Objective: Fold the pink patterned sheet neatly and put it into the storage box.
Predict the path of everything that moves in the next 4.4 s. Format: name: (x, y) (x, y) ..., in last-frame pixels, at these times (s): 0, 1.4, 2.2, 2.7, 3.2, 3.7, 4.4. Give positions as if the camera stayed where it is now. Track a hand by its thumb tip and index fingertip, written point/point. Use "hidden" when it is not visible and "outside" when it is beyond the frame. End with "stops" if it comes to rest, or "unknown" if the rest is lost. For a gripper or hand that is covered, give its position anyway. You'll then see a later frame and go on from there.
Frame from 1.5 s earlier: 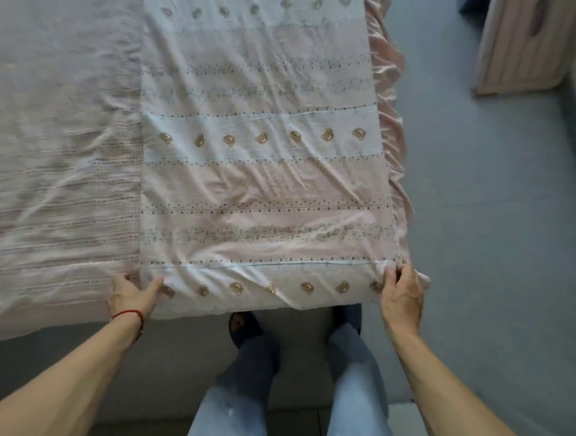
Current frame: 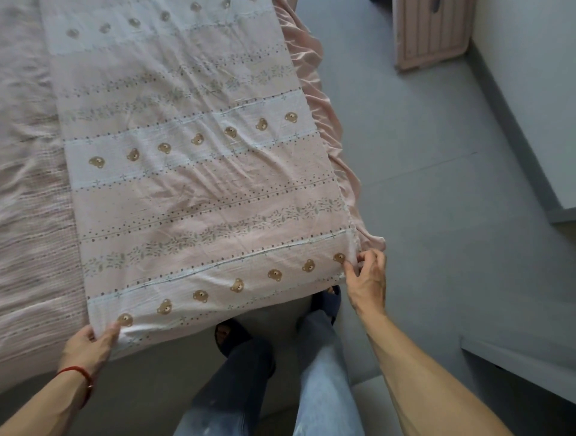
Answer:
pink patterned sheet: (193, 162) (147, 129) (33, 105) outside outside (117, 152) (137, 168)
left hand: (119, 319)/(113, 328) (66, 422)/(88, 398) outside outside outside outside outside
right hand: (345, 259)/(356, 264) (366, 308)/(371, 302) (388, 162)/(379, 177) (326, 71)/(355, 81) (369, 204)/(364, 189) (425, 328)/(408, 317) (426, 355)/(444, 368)

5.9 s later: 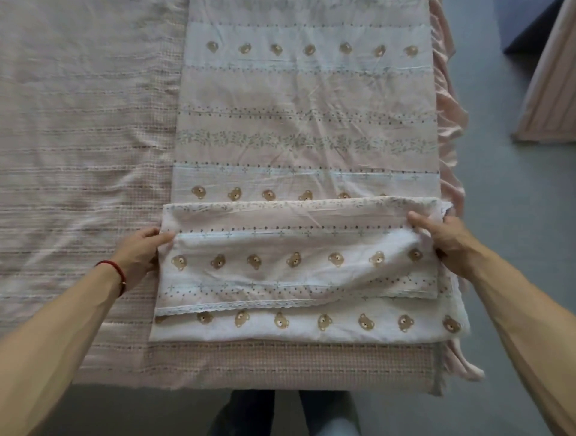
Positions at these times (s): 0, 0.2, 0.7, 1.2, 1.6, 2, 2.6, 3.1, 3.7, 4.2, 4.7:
pink patterned sheet: (308, 175) (306, 180) (305, 184) (306, 185) (307, 191) (301, 195) (308, 186) (308, 111) (307, 42) (311, 56) (314, 59)
left hand: (178, 231)/(179, 238) (173, 200)/(181, 207) (186, 243)/(185, 236) (186, 261)/(181, 255) (243, 263)/(237, 227) (235, 219)/(220, 195) (221, 325)/(252, 285) (139, 289)/(157, 271) (156, 76)/(160, 70) (188, 91)/(178, 89) (241, 101)/(237, 75)
right hand: (409, 212)/(410, 204) (411, 208)/(410, 202) (401, 251)/(405, 246) (400, 256)/(413, 257) (353, 271)/(355, 233) (409, 226)/(420, 200) (372, 328)/(354, 282) (446, 284)/(441, 272) (424, 68)/(433, 63) (416, 93)/(445, 85) (384, 113)/(403, 84)

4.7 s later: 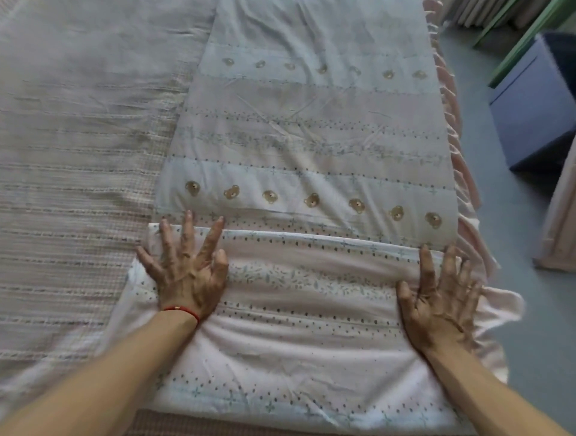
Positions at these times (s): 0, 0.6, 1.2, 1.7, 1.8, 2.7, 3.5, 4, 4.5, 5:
pink patterned sheet: (315, 211) (358, 208) (319, 197) (315, 187) (323, 189) (349, 192) (363, 47) (324, 81) (332, 95) (344, 76)
left hand: (219, 253)/(217, 220) (267, 268)/(243, 239) (313, 274)/(284, 252) (310, 278)/(278, 256) (312, 274)/(280, 255) (286, 375)/(246, 379) (308, 74)/(265, 92) (281, 195)/(249, 228) (310, 186)/(285, 233) (415, 200)/(417, 219)
right hand: (403, 285)/(427, 249) (403, 288)/(427, 247) (354, 283)/(324, 251) (354, 291)/(320, 255) (355, 293)/(324, 255) (381, 404)/(334, 372) (379, 78)/(357, 72) (319, 107)/(321, 115) (281, 110)/(291, 119) (411, 132)/(399, 123)

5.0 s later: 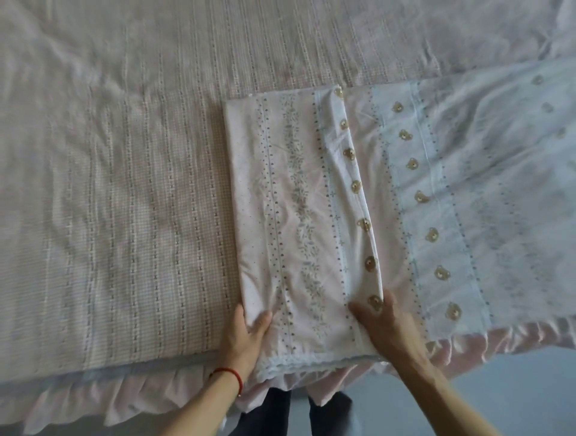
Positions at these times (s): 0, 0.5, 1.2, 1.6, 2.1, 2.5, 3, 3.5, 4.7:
pink patterned sheet: (396, 216) (388, 218) (389, 215) (451, 217) outside (573, 201) (489, 190) (464, 172) (511, 186)
left hand: (273, 310)/(259, 316) (254, 182)/(239, 198) (259, 171)/(243, 184) (304, 140)/(300, 138) (521, 193)/(500, 202) (485, 246)/(483, 249) (387, 129)/(382, 107) (362, 94)/(358, 89) (409, 203)/(390, 179)
right hand: (353, 301)/(376, 293) (320, 235)/(338, 204) (321, 233)/(338, 203) (368, 225)/(351, 211) (555, 201)/(504, 222) (517, 246)/(519, 242) (472, 120)/(472, 134) (463, 90)/(466, 78) (445, 173)/(442, 142)

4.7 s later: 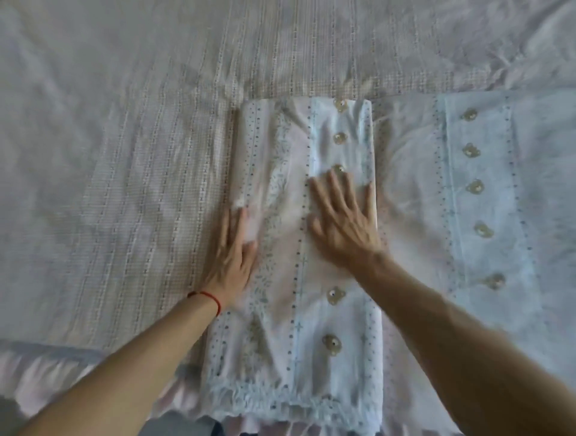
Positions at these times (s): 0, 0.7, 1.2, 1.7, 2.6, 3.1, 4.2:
pink patterned sheet: (387, 243) (548, 312) outside outside (546, 214) outside outside
left hand: (255, 240)/(245, 209) (293, 340)/(281, 310) outside (423, 171)/(397, 143) (412, 98)/(410, 85) (433, 164)/(389, 167) (461, 416)/(528, 383)
right hand: (311, 213)/(320, 176) (366, 338)/(347, 331) outside outside (554, 122)/(550, 117) outside/(559, 229) outside

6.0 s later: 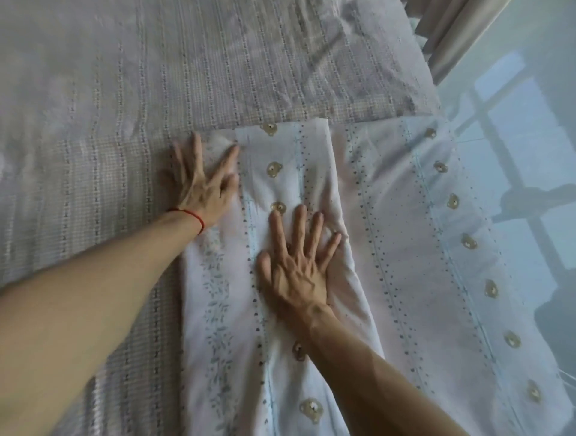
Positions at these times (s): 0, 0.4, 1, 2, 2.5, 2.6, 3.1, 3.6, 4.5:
pink patterned sheet: (351, 279) (339, 289) (377, 313) hidden hidden hidden hidden hidden (147, 376)
left hand: (234, 176)/(233, 148) (211, 170)/(177, 171) (221, 216)/(237, 193) unknown
right hand: (267, 251)/(280, 210) (240, 277)/(254, 231) (235, 427)/(287, 373) unknown

